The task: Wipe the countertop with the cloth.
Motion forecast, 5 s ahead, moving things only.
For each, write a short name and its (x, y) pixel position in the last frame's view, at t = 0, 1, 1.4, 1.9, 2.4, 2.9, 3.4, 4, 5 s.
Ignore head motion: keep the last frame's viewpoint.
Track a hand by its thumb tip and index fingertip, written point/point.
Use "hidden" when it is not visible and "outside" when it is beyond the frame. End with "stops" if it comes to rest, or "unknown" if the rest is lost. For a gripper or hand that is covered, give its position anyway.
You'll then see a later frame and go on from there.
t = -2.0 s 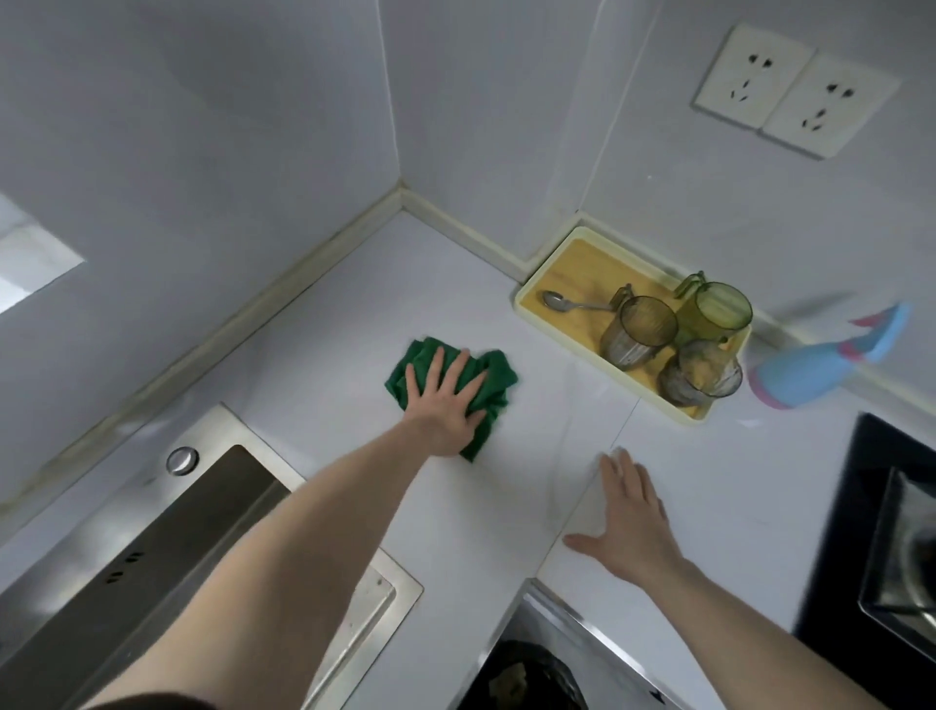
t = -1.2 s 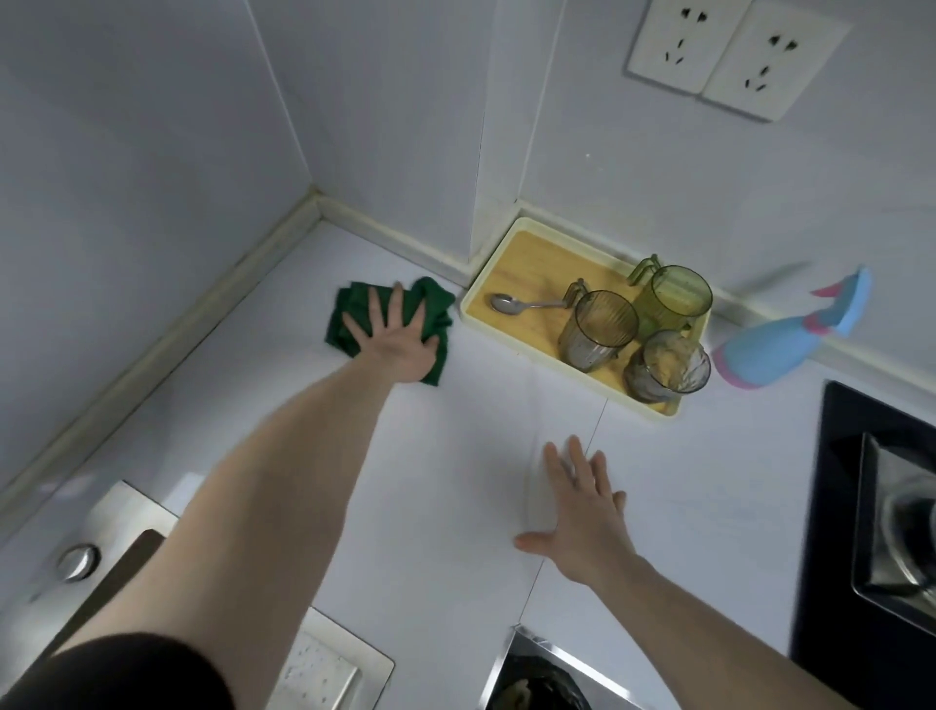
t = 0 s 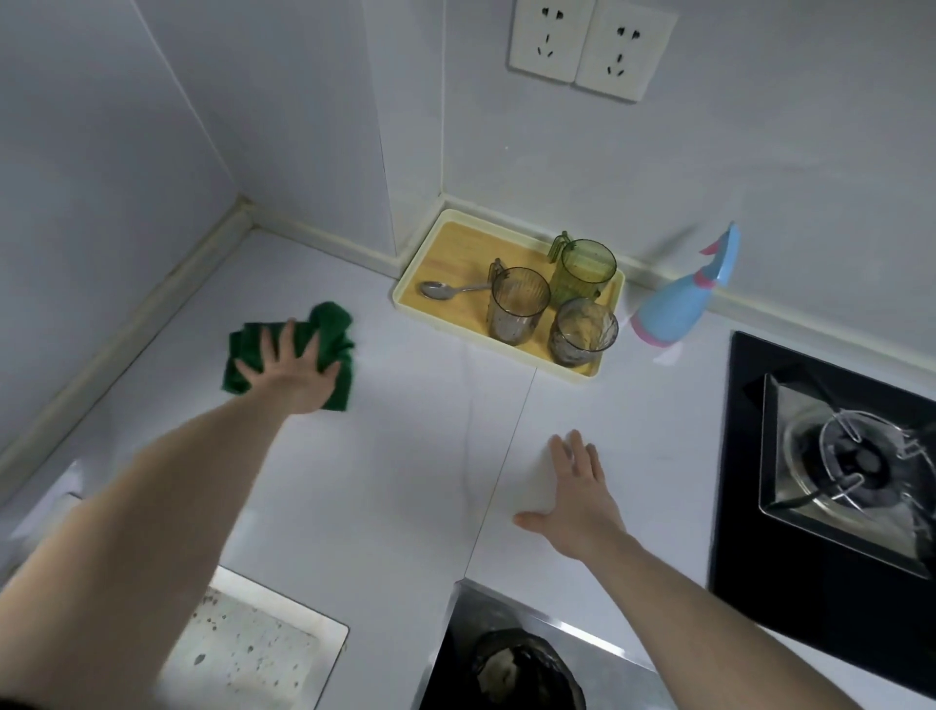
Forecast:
green cloth: (292, 356) (469, 433) (195, 421) (491, 451) (539, 520) (600, 646) (417, 498) (467, 478) (649, 579)
left hand: (339, 362)/(318, 329) (501, 459)/(501, 412) (251, 428)/(225, 387) (537, 481)/(529, 427) (569, 563)/(578, 507) (604, 687)/(635, 661) (381, 524)/(393, 491) (483, 529)/(488, 481) outside/(517, 651)
right hand: (517, 510)/(561, 429) (581, 564)/(629, 481) (532, 560)/(573, 467) (557, 569)/(613, 477) (650, 636)/(683, 545) (764, 686)/(739, 588) (751, 678)/(728, 575) (690, 670)/(689, 576) (603, 633)/(614, 549)

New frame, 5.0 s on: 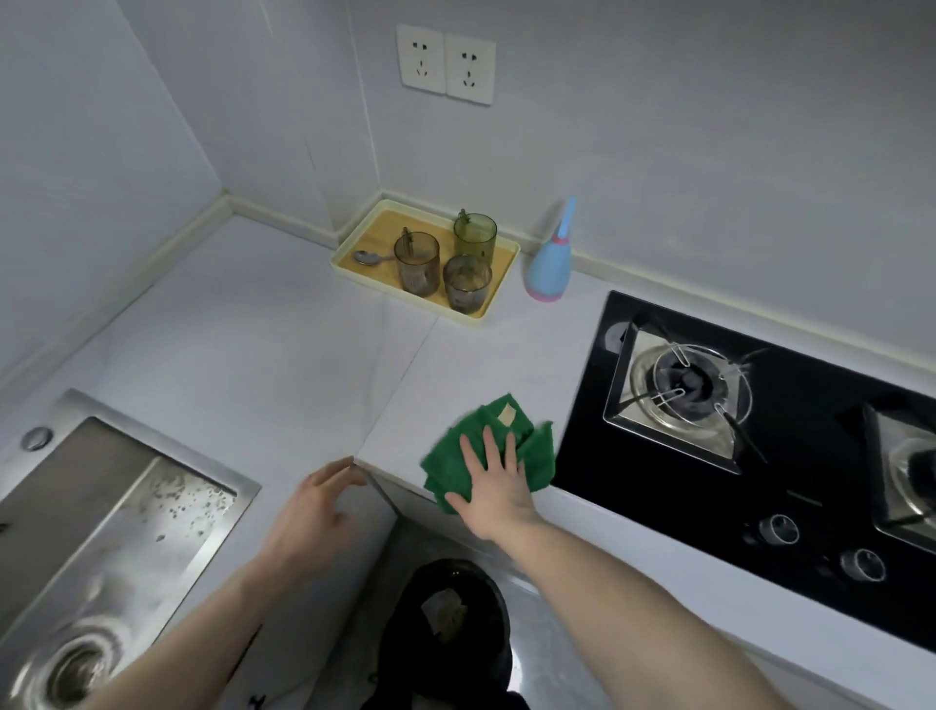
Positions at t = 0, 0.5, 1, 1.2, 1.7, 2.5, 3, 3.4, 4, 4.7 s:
green cloth: (491, 455) (597, 522) (624, 509) (668, 535) outside outside outside outside outside outside
left hand: (332, 520)/(369, 485) (421, 512)/(465, 486) (462, 511)/(505, 490) (507, 523)/(546, 497) (724, 619)/(751, 582) (746, 623)/(768, 573) (804, 646)/(822, 593) outside outside (785, 675)/(774, 598)
right hand: (449, 491)/(469, 435) (596, 575)/(585, 523) (597, 538)/(605, 495) (647, 575)/(645, 526) outside outside outside outside outside (915, 623)/(899, 565)

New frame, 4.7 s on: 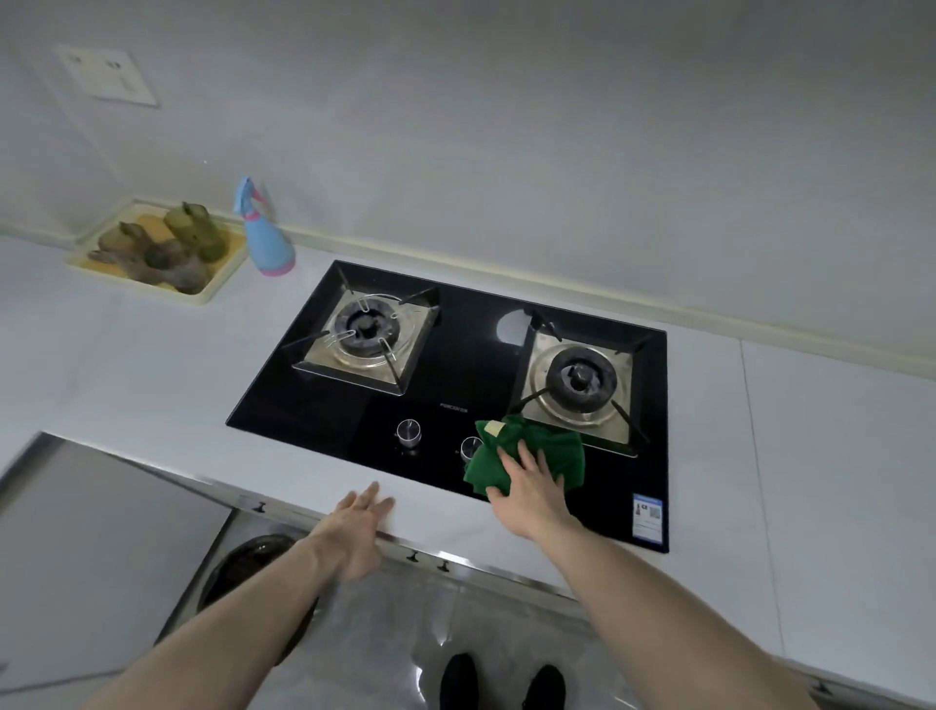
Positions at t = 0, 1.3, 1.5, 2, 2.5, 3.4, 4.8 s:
green cloth: (525, 455) (364, 482) (269, 460) (164, 447) (397, 496) (325, 473) (630, 579)
left hand: (368, 544)/(390, 488) (176, 616)/(195, 554) (76, 600)/(105, 539) outside/(23, 516) (138, 538)/(180, 483) (181, 517)/(224, 465) (420, 564)/(465, 521)
right hand: (490, 486)/(499, 446) (330, 521)/(333, 484) (233, 499)/(241, 465) (181, 482)/(149, 454) (382, 547)/(394, 497) (277, 502)/(303, 469) (600, 589)/(623, 549)

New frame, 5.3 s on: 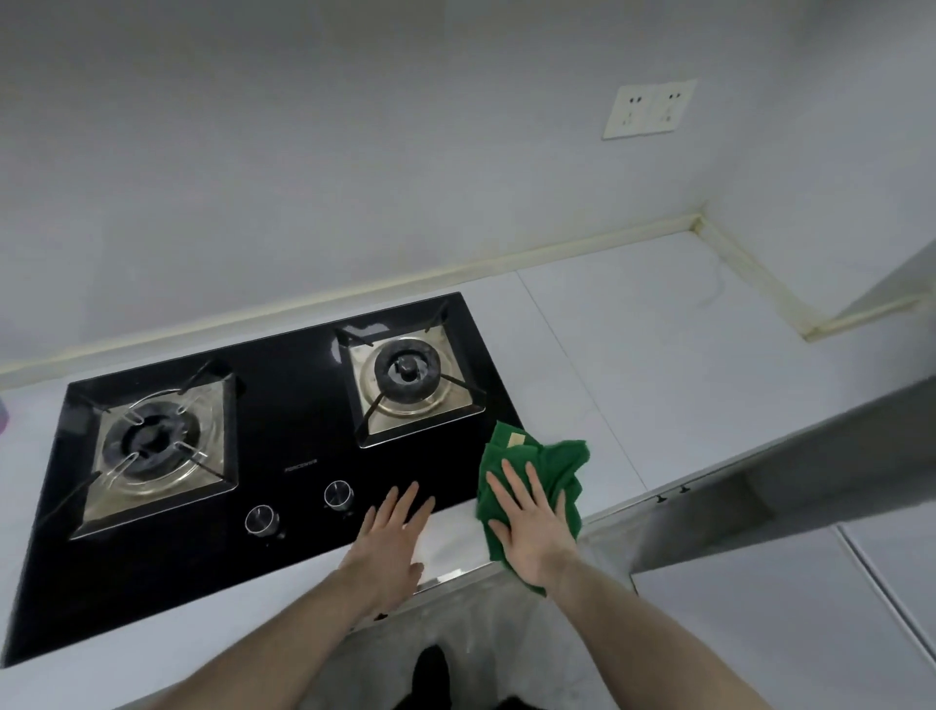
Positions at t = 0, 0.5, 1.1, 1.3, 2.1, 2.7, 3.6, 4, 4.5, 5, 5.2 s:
green cloth: (529, 490) (630, 439) (674, 389) (741, 376) (567, 417) (723, 348) (557, 377) (652, 327) (676, 298) (523, 328) (541, 334)
left hand: (419, 558)/(427, 490) (440, 546)/(427, 486) (550, 482)/(524, 413) (546, 486)/(522, 410) (551, 481)/(513, 403) (549, 479)/(514, 397) (552, 482)/(510, 396) (559, 478)/(513, 392) (554, 477)/(513, 392) (546, 482)/(507, 396) (546, 482)/(507, 395)
right hand: (494, 515)/(494, 469) (596, 447)/(601, 414) (652, 406)/(645, 374) (711, 374)/(718, 350) (552, 449)/(535, 410) (697, 349)/(703, 325) (550, 404)/(528, 372) (634, 335)/(630, 307) (647, 298)/(651, 280) (514, 347)/(494, 324) (532, 354)/(513, 328)

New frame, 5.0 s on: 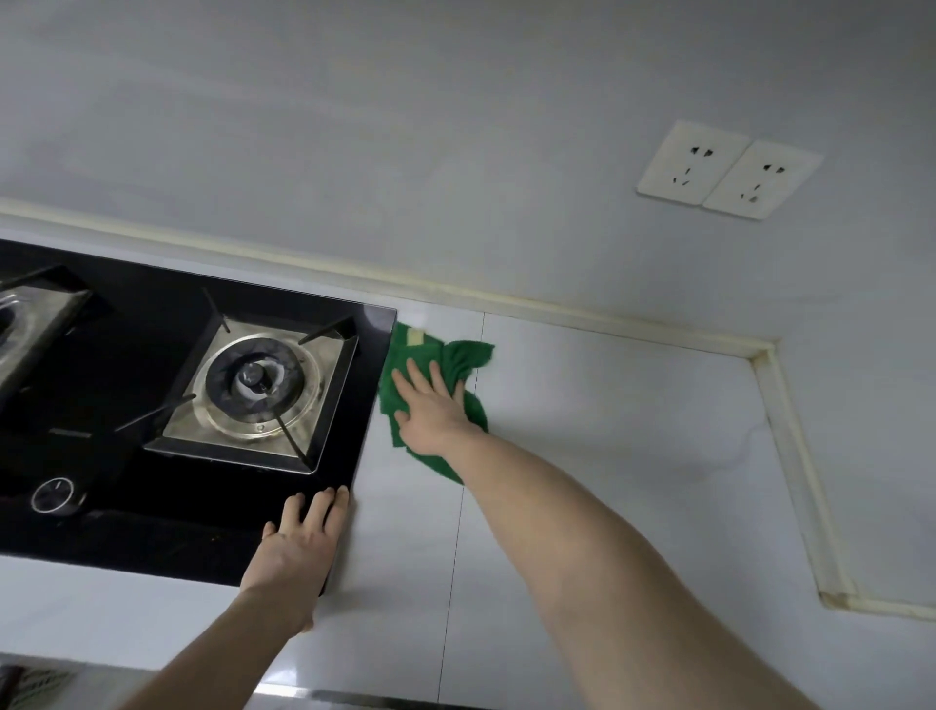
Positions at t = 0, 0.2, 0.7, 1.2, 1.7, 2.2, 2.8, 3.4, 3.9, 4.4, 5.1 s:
green cloth: (433, 392) (448, 411) (592, 469) (405, 589) (506, 596) (334, 553) (7, 594) outside outside outside outside
left hand: (319, 612)/(336, 475) (319, 612)/(334, 475) (310, 612)/(335, 477) (300, 615)/(323, 509) (167, 695)/(227, 590) outside/(26, 630) outside outside outside outside outside
right hand: (403, 412)/(401, 371) (418, 431)/(419, 387) (554, 455)/(582, 425) (350, 626)/(374, 557) (472, 594)/(493, 550) (297, 550)/(305, 512) outside outside outside outside outside

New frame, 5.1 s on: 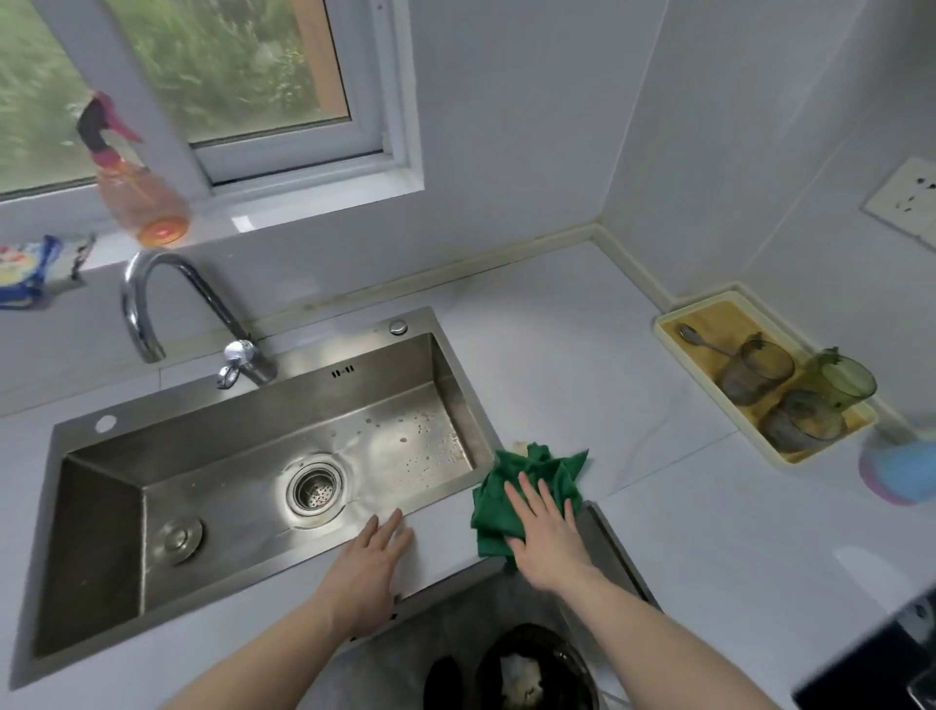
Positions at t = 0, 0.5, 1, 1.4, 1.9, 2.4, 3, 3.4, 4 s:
green cloth: (528, 495) (560, 483) (343, 561) (82, 683) (27, 708) outside outside outside (105, 677)
left hand: (385, 582)/(408, 516) (324, 651)/(339, 576) (161, 706)/(179, 622) outside/(8, 698) outside/(14, 693) outside outside outside/(21, 615) outside/(135, 676)
right hand: (510, 530)/(514, 478) (527, 506)/(541, 463) (312, 613)/(322, 543) outside/(70, 655) (97, 670)/(81, 639) (52, 687)/(70, 613) (46, 707)/(86, 614) (83, 701)/(150, 607) outside/(311, 663)

